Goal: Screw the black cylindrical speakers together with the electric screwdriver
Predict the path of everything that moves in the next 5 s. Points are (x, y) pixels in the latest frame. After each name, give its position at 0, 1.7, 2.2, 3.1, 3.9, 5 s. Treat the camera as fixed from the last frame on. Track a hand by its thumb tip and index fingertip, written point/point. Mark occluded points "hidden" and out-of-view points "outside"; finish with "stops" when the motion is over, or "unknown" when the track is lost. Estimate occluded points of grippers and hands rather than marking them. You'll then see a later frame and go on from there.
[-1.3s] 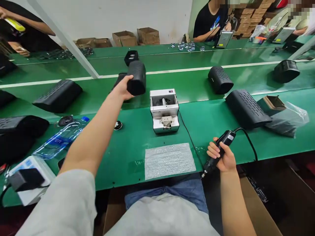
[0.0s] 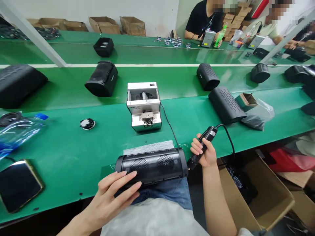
black corded electric screwdriver: (202, 147) (200, 149) (205, 146) (205, 142) outside hidden
right hand: (203, 139)/(201, 138) (202, 132)/(197, 136) (204, 139)/(201, 138) (203, 138)/(201, 139) outside (75, 41)/(92, 52)

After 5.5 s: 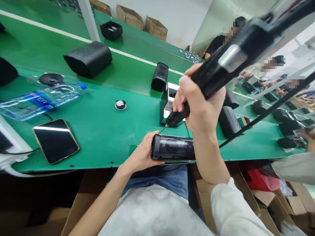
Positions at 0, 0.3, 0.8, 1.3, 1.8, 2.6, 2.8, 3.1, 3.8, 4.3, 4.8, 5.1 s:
black corded electric screwdriver: (217, 72) (189, 94) (190, 93) (246, 71) (230, 69) (231, 73) (226, 77) (236, 86) (231, 79) (239, 85) (202, 104) (205, 106)
left hand: (164, 162)/(161, 131) (166, 166)/(161, 134) (167, 166)/(161, 134) (163, 159)/(160, 132) (164, 159)/(160, 132) (165, 159)/(161, 131) (165, 160)/(161, 131) (164, 160)/(161, 131) (164, 160)/(160, 132) (163, 160)/(161, 134) (166, 169)/(160, 134) (166, 166)/(161, 134)
right hand: (177, 77)/(186, 82) (162, 98)/(169, 99) (160, 100)/(169, 102) (228, 55)/(220, 75) (194, 64)/(202, 70) (205, 67)/(214, 74) (205, 68)/(213, 77) (224, 74)/(229, 74) (210, 71)/(216, 79) (216, 78)/(224, 78) (181, 103)/(187, 104) (180, 105)/(187, 107)

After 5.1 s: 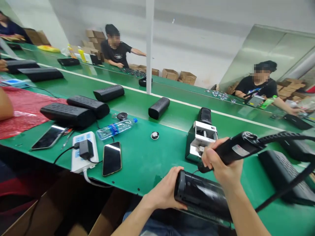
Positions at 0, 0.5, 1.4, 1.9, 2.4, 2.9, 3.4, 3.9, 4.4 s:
black corded electric screwdriver: (230, 151) (296, 133) (314, 150) outside (306, 161) (293, 167) (260, 121) (257, 123) outside
left hand: (187, 212)/(184, 168) (185, 201)/(184, 167) stops
right hand: (205, 146)/(212, 148) (254, 122)/(264, 129) (269, 139)/(284, 141) (270, 147)/(282, 148) unknown

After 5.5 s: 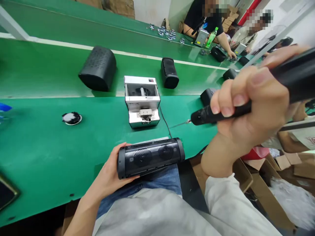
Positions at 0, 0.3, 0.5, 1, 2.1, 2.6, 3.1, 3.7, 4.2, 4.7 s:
black corded electric screwdriver: (268, 92) (196, 38) (168, 40) (268, 71) (219, 113) (290, 95) (172, 43) hidden hidden hidden
left hand: (137, 171)/(127, 144) (138, 172)/(127, 144) (138, 172)/(127, 144) (138, 171)/(128, 143) (133, 168)/(125, 145) (138, 171)/(127, 143) (138, 172)/(127, 142) (141, 178)/(121, 142) (141, 175)/(122, 140) (137, 172)/(124, 142)
right hand: (231, 73)/(255, 75) (140, 36)/(159, 65) (123, 36)/(142, 59) (206, 57)/(220, 69) (197, 110)/(204, 112) (204, 92)/(225, 83) (130, 37)/(148, 57) unknown

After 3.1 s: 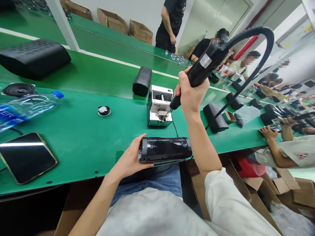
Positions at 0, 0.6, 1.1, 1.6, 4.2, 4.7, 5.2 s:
black corded electric screwdriver: (201, 71) (217, 131) (197, 165) (240, 87) hidden (160, 143) (231, 128)
right hand: (183, 66)/(183, 75) (203, 110)/(220, 110) (190, 159)/(214, 153) (234, 56)/(238, 66) (110, 154)/(133, 142) (117, 174)/(147, 154) (186, 156)/(189, 121)

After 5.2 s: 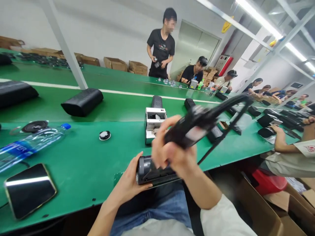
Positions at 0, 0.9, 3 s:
black cylindrical speaker: (160, 170) (163, 165) (161, 164)
black corded electric screwdriver: (187, 131) (179, 92) (200, 155)
right hand: (155, 152)/(163, 130) (164, 94)/(166, 96) (160, 164)/(171, 156)

